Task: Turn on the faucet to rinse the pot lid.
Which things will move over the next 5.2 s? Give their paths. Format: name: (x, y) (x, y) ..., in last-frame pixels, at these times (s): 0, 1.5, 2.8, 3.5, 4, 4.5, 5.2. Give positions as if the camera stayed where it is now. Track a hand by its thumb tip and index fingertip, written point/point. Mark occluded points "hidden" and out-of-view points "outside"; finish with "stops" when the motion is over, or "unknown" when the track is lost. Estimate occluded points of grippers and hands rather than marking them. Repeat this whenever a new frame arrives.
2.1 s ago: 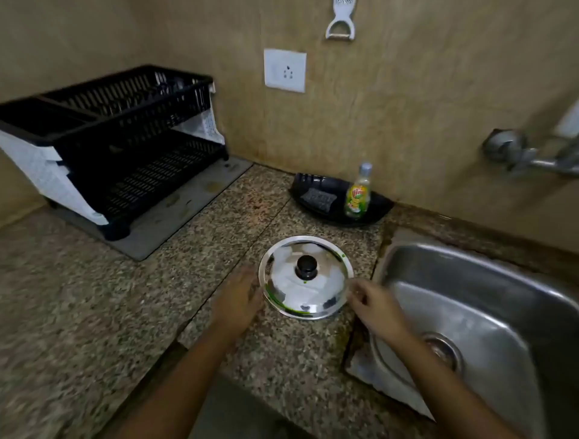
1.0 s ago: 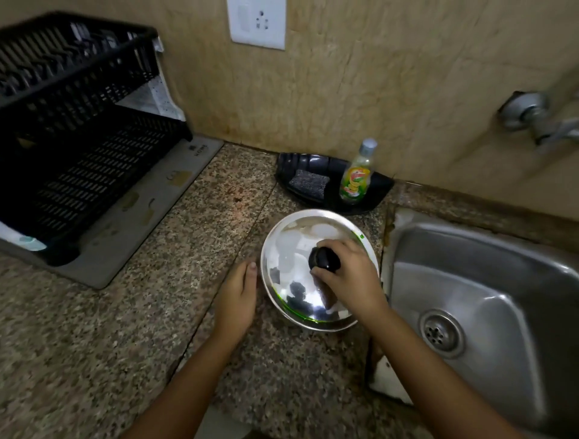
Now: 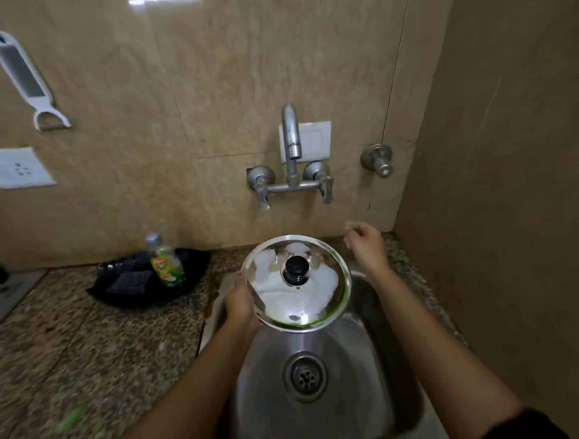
steel pot lid with black knob: (296, 282) (289, 267) (309, 269) (302, 259) (314, 279) (308, 275) (296, 269)
left hand: (245, 271)/(260, 272) (236, 259)/(253, 264) (260, 244)/(278, 252) (249, 241)/(264, 251) (263, 252)/(280, 261) (257, 249)/(274, 255) (244, 252)/(261, 257)
right hand: (345, 229)/(341, 228) (310, 262)/(316, 239) (289, 248)/(292, 223) (308, 307)/(287, 290) (278, 266)/(274, 245) (299, 242)/(310, 235) (308, 310)/(291, 286)

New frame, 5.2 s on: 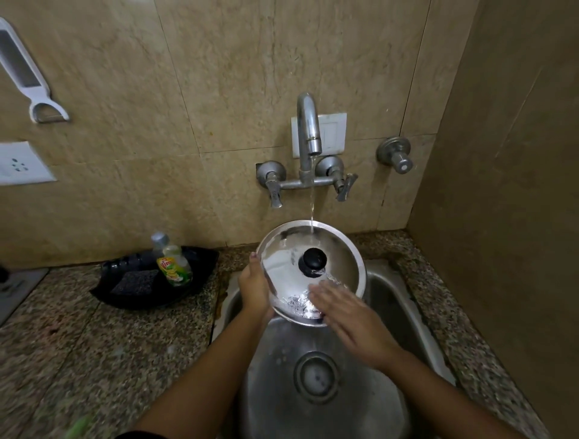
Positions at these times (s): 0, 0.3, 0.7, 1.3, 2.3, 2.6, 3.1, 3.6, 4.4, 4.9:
steel pot lid with black knob: (311, 272) (316, 270) (328, 283) (306, 290) (316, 305) (326, 290) (329, 285) (323, 279) (328, 287) (319, 288)
left hand: (255, 254)/(273, 259) (259, 251)/(277, 258) (273, 256)/(293, 262) (253, 261)/(269, 270) (266, 282)/(282, 288) (273, 267)/(293, 276) (272, 263)/(291, 273) (267, 257)/(287, 270) (296, 266)/(296, 266) (293, 258)/(294, 257)
right hand: (325, 316)/(306, 291) (336, 257)/(330, 235) (294, 273)/(294, 243) (309, 341)/(295, 314) (344, 278)/(350, 271) (283, 294)/(279, 263) (288, 299)/(279, 268) (295, 302)/(285, 269) (306, 240)/(308, 230) (282, 227)/(293, 242)

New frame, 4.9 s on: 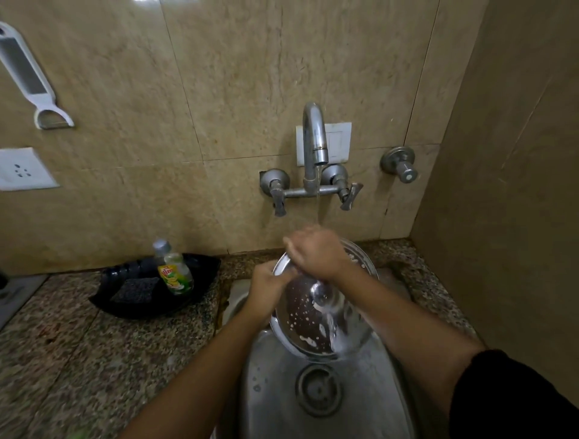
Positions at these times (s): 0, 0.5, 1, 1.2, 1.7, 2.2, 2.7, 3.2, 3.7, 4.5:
steel pot lid with black knob: (324, 299) (316, 297) (316, 282) (320, 285) (309, 274) (314, 287) (314, 285) (313, 295) (309, 295) (296, 290)
left hand: (297, 268)/(298, 266) (293, 264)/(294, 261) (288, 256)/(290, 257) (300, 266)/(299, 259) (281, 253)/(280, 253) (273, 257)/(284, 274) (288, 256)/(290, 252) (293, 257)/(295, 257) (286, 254)/(289, 262) (266, 261)/(269, 260)
right hand: (287, 236)/(297, 252) (295, 239)/(298, 243) (312, 221)/(321, 233) (307, 224)/(316, 238) (345, 225)/(338, 239) (361, 245)/(350, 253) (344, 228)/(337, 238) (322, 233)/(315, 238) (324, 238)/(317, 236) (347, 256)/(337, 257)

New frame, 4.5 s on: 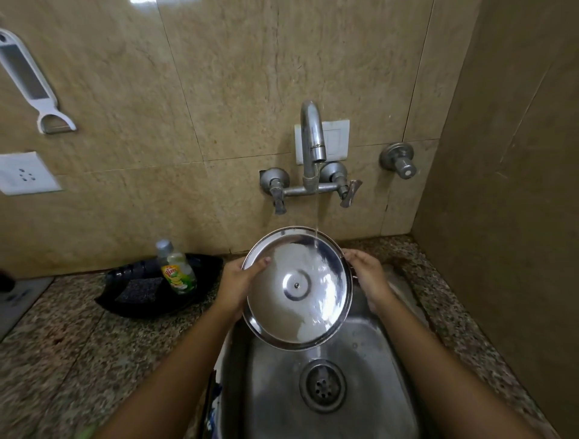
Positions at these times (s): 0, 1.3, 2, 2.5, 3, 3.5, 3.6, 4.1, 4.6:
steel pot lid with black knob: (297, 287) (321, 295) (327, 277) (326, 287) (319, 282) (315, 282) (316, 283) (327, 286) (314, 297)
left hand: (267, 259)/(270, 258) (278, 268)/(284, 271) (280, 246)/(290, 254) (285, 247)/(295, 260) (286, 251)/(290, 262) (276, 247)/(279, 260) (278, 249)/(278, 261) (293, 247)/(292, 264) (296, 248)/(293, 263)
right hand: (347, 253)/(337, 254) (356, 258)/(351, 262) (349, 178)/(338, 193) (313, 222)/(314, 233) (315, 226)/(311, 227) (333, 230)/(333, 233) (336, 231)/(334, 231) (315, 223)/(319, 225) (297, 249)/(287, 237)

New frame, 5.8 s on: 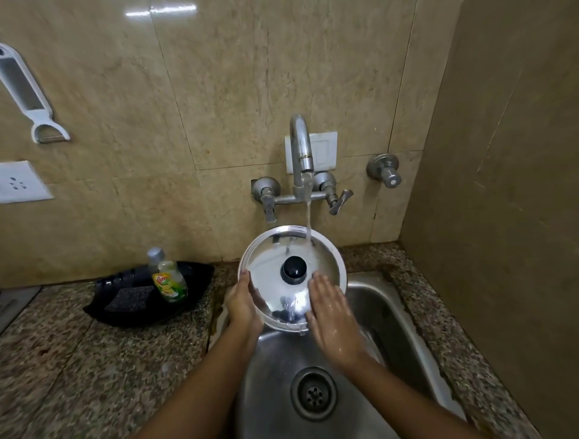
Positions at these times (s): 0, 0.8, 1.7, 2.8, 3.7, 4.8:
steel pot lid with black knob: (292, 277) (323, 287) (309, 292) (316, 301) (304, 284) (320, 279)
left hand: (250, 269)/(258, 275) (275, 252)/(298, 264) (284, 269)/(285, 263) (266, 260)/(283, 275) (256, 252)/(271, 267) (271, 268)/(283, 269)
right hand: (308, 309)/(310, 278) (335, 262)/(335, 251) (309, 235)/(301, 231) (323, 253)/(336, 237) (276, 331)/(269, 290) (361, 255)/(352, 262)

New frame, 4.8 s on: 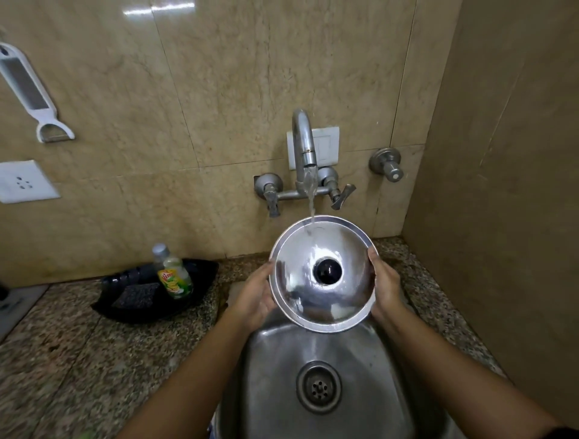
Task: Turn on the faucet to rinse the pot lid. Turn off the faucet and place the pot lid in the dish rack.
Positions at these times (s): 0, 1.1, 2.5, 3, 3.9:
steel pot lid with black knob: (324, 273) (294, 271) (165, 261) outside outside
chrome faucet lever handle: (342, 196) (340, 195) (311, 200) hidden hidden
left hand: (275, 263)/(287, 264) (241, 246)/(252, 250) (81, 277)/(96, 264) outside outside
right hand: (364, 249)/(356, 256) (335, 200)/(342, 191) (220, 246)/(208, 247) outside outside

